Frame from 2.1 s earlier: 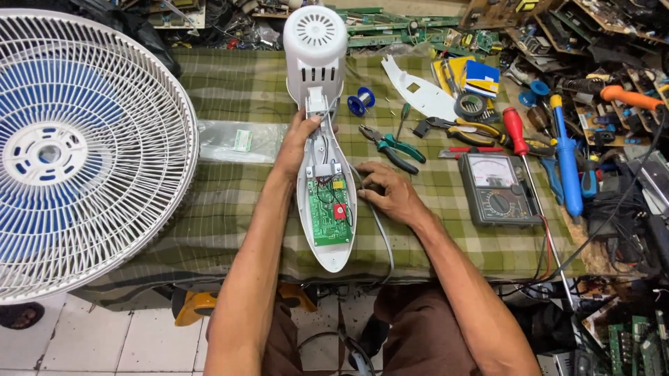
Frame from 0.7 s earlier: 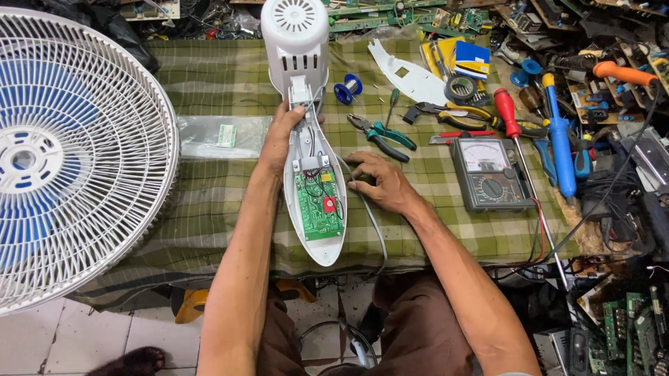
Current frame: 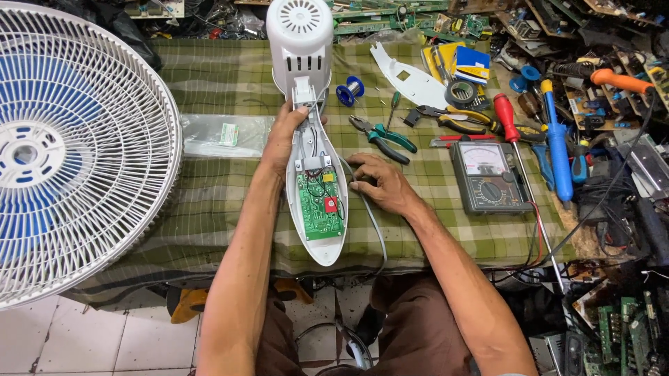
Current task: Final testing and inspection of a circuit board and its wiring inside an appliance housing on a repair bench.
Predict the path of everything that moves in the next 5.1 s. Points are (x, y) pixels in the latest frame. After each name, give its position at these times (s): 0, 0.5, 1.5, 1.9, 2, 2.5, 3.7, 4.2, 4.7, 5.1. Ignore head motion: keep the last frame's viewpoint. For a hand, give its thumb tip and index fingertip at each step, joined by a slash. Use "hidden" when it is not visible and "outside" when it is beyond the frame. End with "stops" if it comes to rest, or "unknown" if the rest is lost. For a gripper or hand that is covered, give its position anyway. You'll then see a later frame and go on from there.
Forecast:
white fan motor housing with circuit board: (310, 136) (310, 135) (308, 138) (298, 138) (295, 143) (306, 140) (310, 133) (318, 137) stops
grey power cord: (371, 214) (371, 213) (361, 216) (358, 219) (354, 220) (360, 218) (370, 187) (385, 185) (378, 183) (376, 181)
left hand: (305, 111)/(301, 97) (305, 112)/(300, 98) (306, 108)/(293, 96) (300, 105)/(291, 94) (292, 104)/(285, 95) (304, 108)/(293, 97) (313, 115)/(302, 96) (314, 104)/(301, 91) (319, 108)/(302, 91) (319, 113)/(312, 110)
right hand: (352, 182)/(355, 182) (352, 182)/(356, 182) (348, 125)/(345, 115) (313, 90)/(313, 80) (307, 96)/(310, 81) (310, 101)/(309, 82) (339, 98)/(341, 87) (335, 97)/(344, 96) (337, 83)/(356, 100) (331, 86)/(337, 91)

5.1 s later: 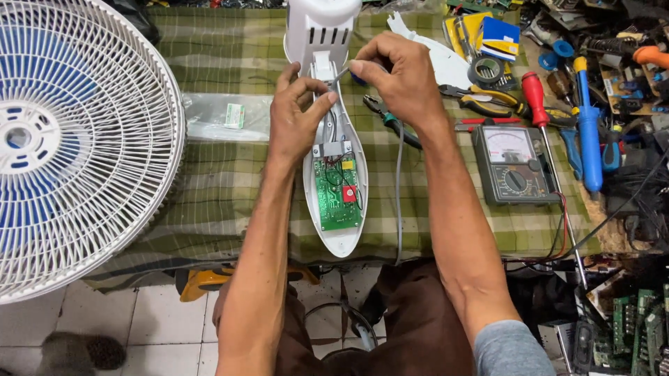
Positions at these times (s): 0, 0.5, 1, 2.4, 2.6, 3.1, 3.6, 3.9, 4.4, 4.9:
grey power cord: (398, 172) (386, 173) (401, 173) (491, 161) (461, 158) (468, 144) (402, 158) (409, 203) (403, 197) (409, 206)
left hand: (336, 95)/(328, 92) (329, 93)/(330, 96) (334, 95)/(331, 98) (326, 92)/(327, 100) (322, 91)/(324, 98) (325, 93)/(325, 102) (329, 94)/(327, 104) (327, 95)/(321, 106) (324, 97)/(324, 102) (328, 104)/(323, 95)
right hand: (351, 65)/(358, 70) (340, 60)/(348, 83) (353, 63)/(357, 66) (500, 73)/(491, 104) (439, 39)/(430, 45) (480, 59)/(469, 74) (394, 82)/(414, 59) (379, 73)/(378, 48) (348, 75)/(346, 70) (334, 92)/(335, 87)

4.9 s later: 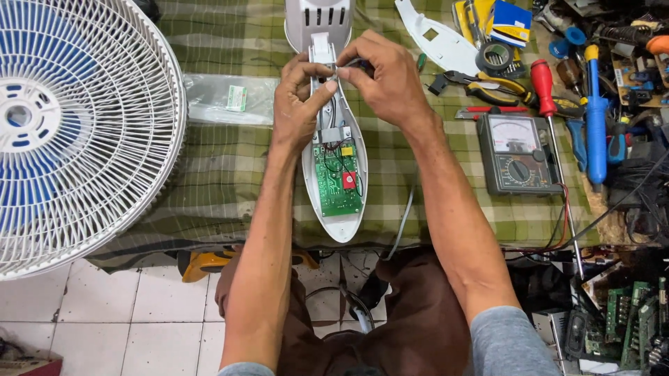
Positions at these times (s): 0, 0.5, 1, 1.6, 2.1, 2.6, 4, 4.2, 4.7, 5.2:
grey power cord: (412, 190) (402, 207) (374, 201) (377, 172) (389, 167) (385, 163) (387, 160) (394, 153) (380, 158) (402, 140)
left hand: (334, 84)/(329, 75) (329, 77)/(328, 87) (328, 80)/(326, 86) (325, 82)/(323, 76) (325, 70)/(300, 38) (321, 64)/(307, 40) (340, 82)/(309, 46) (339, 81)/(311, 45) (332, 86)/(310, 44) (334, 80)/(305, 55)
right hand: (340, 72)/(342, 66) (334, 81)/(350, 83) (327, 124)/(332, 131) (339, 75)/(335, 71) (345, 83)/(339, 72) (335, 83)/(329, 78) (368, 109)/(363, 84) (364, 73)/(365, 61) (355, 79)/(352, 57) (373, 128)/(370, 111)

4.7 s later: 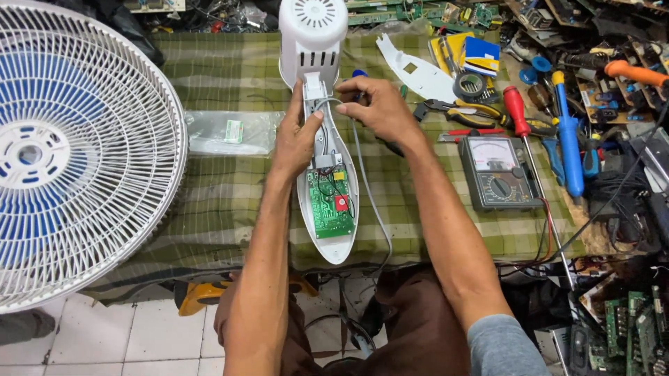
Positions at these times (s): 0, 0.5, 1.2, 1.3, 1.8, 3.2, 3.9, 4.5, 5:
grey power cord: (363, 175) (375, 166) stops
left hand: (320, 115)/(299, 80) (321, 109)/(295, 89) (326, 105)/(326, 106) (325, 108)/(332, 113) (298, 129)/(331, 124) (295, 126)/(340, 127) (305, 129)/(333, 128) (298, 129)/(330, 134) (295, 123)/(333, 127)
right hand: (341, 108)/(336, 89) (359, 150)/(355, 136) (353, 173)/(347, 153) (354, 173)/(348, 151) (356, 176)/(351, 160) (354, 179)/(349, 164) (355, 181)/(349, 167) (568, 161)/(583, 157) (564, 154)/(585, 145)

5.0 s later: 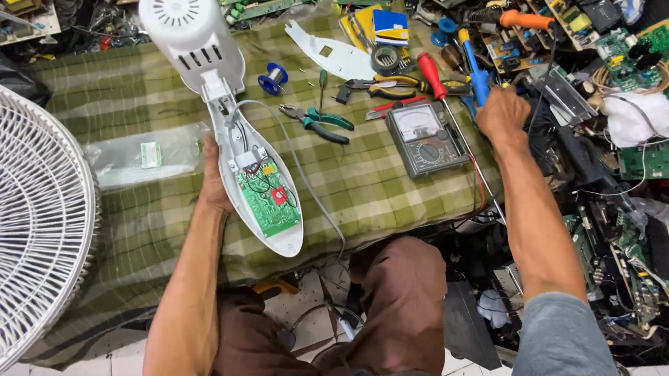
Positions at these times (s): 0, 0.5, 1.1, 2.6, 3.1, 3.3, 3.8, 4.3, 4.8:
blue desoldering pump: (479, 80) (433, 81) (358, 129) (360, 140) stops
teal-handled pliers: (316, 122) (316, 122) (316, 122) (314, 122) (284, 128) (261, 109) (259, 107) (256, 105) (254, 103)
left hand: (205, 137)/(252, 130) (207, 138)/(250, 132) (208, 138)/(251, 132) (211, 139)/(252, 133) (215, 136)/(255, 133) (216, 135)/(253, 132) (222, 134)/(251, 130) (215, 137)/(253, 134) (212, 139)/(251, 134)
right hand: (480, 108)/(496, 97) (441, 117)/(448, 95) (370, 166)/(369, 147) (338, 143)/(335, 124) (290, 142)/(294, 130) (266, 127)/(272, 119) (244, 109)/(249, 101) (258, 93)/(252, 98) (265, 112)/(255, 120)

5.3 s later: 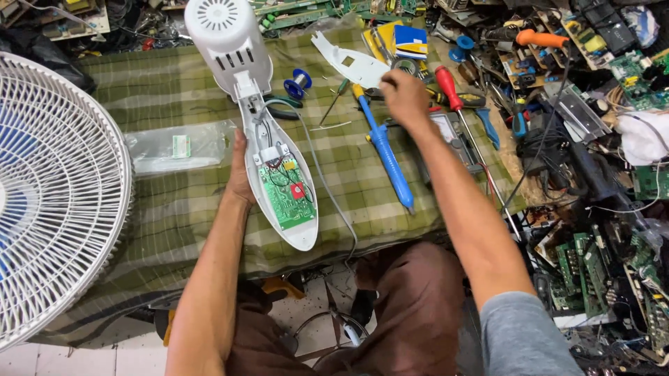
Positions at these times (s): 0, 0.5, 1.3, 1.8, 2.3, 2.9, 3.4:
white fan motor housing with circuit board: (262, 132) (265, 132) (250, 147) (248, 143) (259, 155) stops
left hand: (240, 131)/(277, 128) (242, 135)/(278, 135) (243, 141)/(253, 132) (243, 145)/(223, 129) (236, 191)/(200, 173) (324, 274)/(323, 269) (260, 285)/(248, 276)
right hand: (379, 85)/(379, 79) (350, 98)/(351, 84) (298, 176)/(299, 148) (375, 153)/(382, 139) (390, 178)/(397, 159) (394, 178)/(401, 158) (397, 179)/(406, 161)

